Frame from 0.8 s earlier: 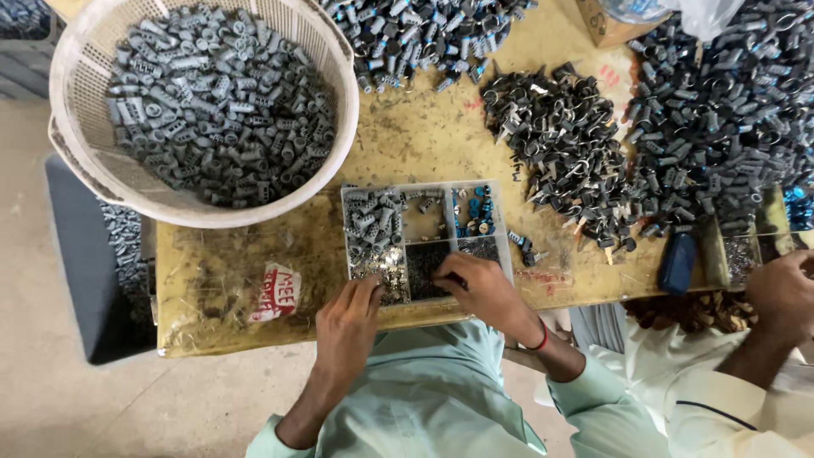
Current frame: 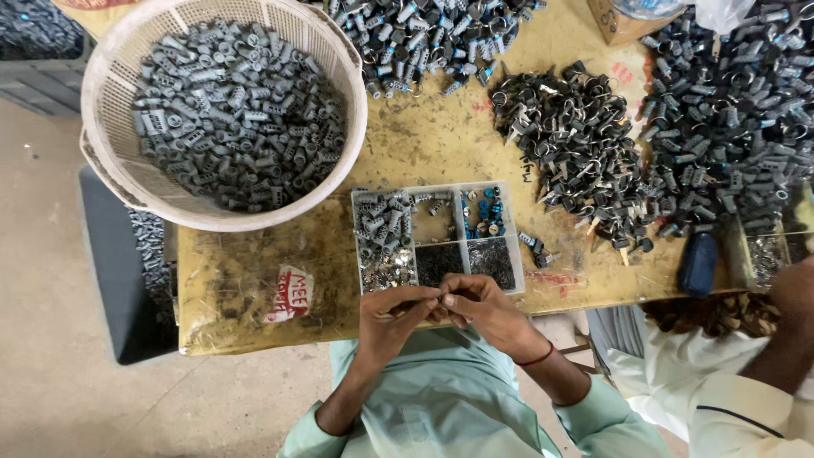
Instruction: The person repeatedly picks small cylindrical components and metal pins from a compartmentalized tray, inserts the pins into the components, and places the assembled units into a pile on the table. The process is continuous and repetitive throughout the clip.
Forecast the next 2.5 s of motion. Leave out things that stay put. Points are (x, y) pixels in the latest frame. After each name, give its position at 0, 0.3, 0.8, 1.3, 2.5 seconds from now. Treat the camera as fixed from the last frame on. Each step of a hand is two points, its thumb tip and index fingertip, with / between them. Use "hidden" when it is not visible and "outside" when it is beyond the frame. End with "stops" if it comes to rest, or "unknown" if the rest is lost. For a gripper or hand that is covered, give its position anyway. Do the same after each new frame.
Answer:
small gray cylindrical component: (439, 300) (432, 300) (429, 314) (429, 302) hidden
left hand: (430, 302)/(434, 292) (427, 301)/(427, 283) (428, 312)/(430, 306) (421, 305)/(425, 302) (320, 457)/outside
right hand: (448, 299)/(442, 303) (442, 301)/(440, 301) (440, 312)/(445, 288) (442, 306)/(437, 300) (481, 270)/(490, 265)

